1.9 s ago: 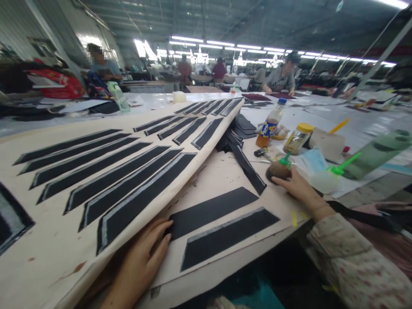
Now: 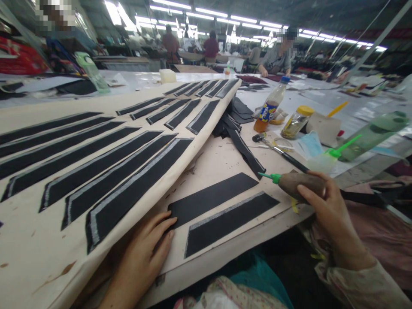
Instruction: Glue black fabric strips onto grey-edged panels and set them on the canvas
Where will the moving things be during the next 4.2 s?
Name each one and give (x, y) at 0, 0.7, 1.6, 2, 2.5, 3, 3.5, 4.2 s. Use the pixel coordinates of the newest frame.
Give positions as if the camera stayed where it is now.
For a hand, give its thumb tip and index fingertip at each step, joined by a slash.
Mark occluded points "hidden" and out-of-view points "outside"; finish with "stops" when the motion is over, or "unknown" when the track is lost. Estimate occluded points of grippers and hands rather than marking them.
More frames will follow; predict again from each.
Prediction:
brown glue squeeze bottle with green nozzle: (298, 185) (289, 189) (285, 186) (279, 186) (275, 182) (270, 179) (266, 179) (273, 181)
right hand: (298, 185)/(306, 173) (288, 191)/(296, 178) (282, 187)/(291, 174) (276, 185)/(285, 172) (273, 181)/(282, 169) (268, 178)/(277, 168) (264, 179)/(272, 167) (268, 181)/(278, 170)

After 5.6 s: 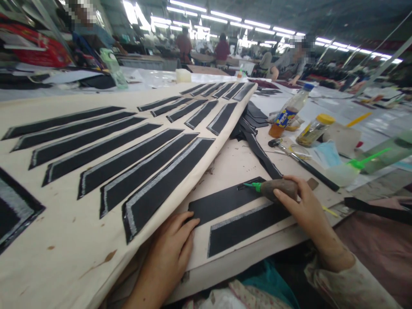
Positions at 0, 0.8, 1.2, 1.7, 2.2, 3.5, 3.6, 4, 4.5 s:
brown glue squeeze bottle with green nozzle: (277, 190) (258, 194) (267, 193) (254, 195) (265, 198) (257, 199) (241, 205) (234, 205) (221, 208)
left hand: (191, 233)/(200, 221) (191, 235)/(201, 223) (191, 235)/(202, 223) (191, 237)/(202, 225) (190, 238)/(202, 225) (190, 238)/(202, 226) stops
right hand: (275, 191)/(283, 179) (258, 196)/(265, 182) (265, 194)/(272, 180) (251, 198)/(259, 183) (263, 199)/(270, 184) (254, 201)/(261, 185) (242, 206)/(248, 189) (234, 207)/(240, 189) (220, 210)/(224, 188)

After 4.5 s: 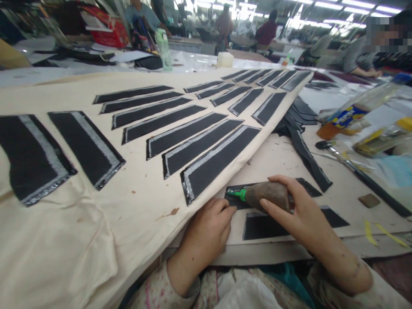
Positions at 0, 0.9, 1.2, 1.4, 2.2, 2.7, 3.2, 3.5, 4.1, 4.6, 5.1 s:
brown glue squeeze bottle with green nozzle: (265, 197) (265, 202) (262, 208) (264, 209) (267, 203) (270, 210) (267, 197) (267, 193) (269, 196) (275, 194) (274, 200)
left hand: (228, 218)/(239, 212) (210, 222)/(222, 215) (209, 222)/(220, 214) (209, 222)/(220, 215) (209, 223)/(220, 218) stops
right hand: (264, 198)/(269, 179) (263, 208)/(265, 186) (261, 212)/(262, 189) (263, 214)/(264, 190) (267, 207)/(268, 186) (271, 215)/(272, 194) (268, 202)/(272, 182) (266, 197)/(272, 178) (270, 200)/(278, 182) (275, 198)/(284, 181) (274, 203)/(284, 186)

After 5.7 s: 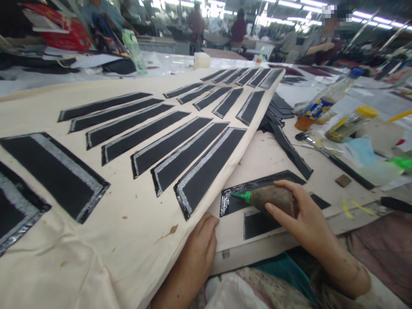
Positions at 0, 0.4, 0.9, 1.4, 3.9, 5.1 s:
brown glue squeeze bottle with green nozzle: (270, 200) (299, 191) (296, 188) (298, 191) (340, 185) (363, 176)
left hand: (212, 232)/(221, 225) (211, 233)/(221, 224) (212, 232)/(221, 224) (212, 233)/(220, 223) (211, 231)/(216, 217) (214, 230)/(221, 223)
right hand: (271, 203)/(277, 185) (295, 193)/(304, 179) (294, 189)/(303, 175) (296, 192)/(305, 178) (336, 184)/(344, 175) (372, 167)/(342, 159)

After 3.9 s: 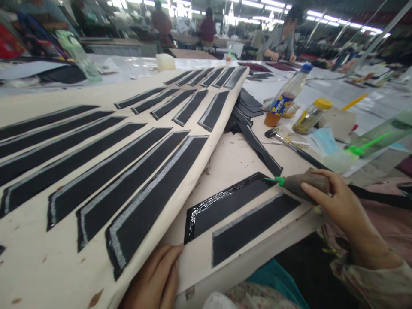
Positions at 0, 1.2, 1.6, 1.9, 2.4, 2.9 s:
brown glue squeeze bottle with green nozzle: (305, 185) (319, 179) (313, 184) (333, 158) (298, 160) (298, 160)
left hand: (174, 268)/(182, 247) (174, 269)/(185, 255) (175, 270)/(184, 257) (200, 284)/(207, 268) (226, 266)/(230, 255) (227, 261)/(230, 256)
right hand: (301, 184)/(308, 172) (327, 168)/(302, 160) (331, 180)/(304, 167) (321, 164)/(326, 150) (300, 174)/(314, 156) (246, 250)/(237, 241)

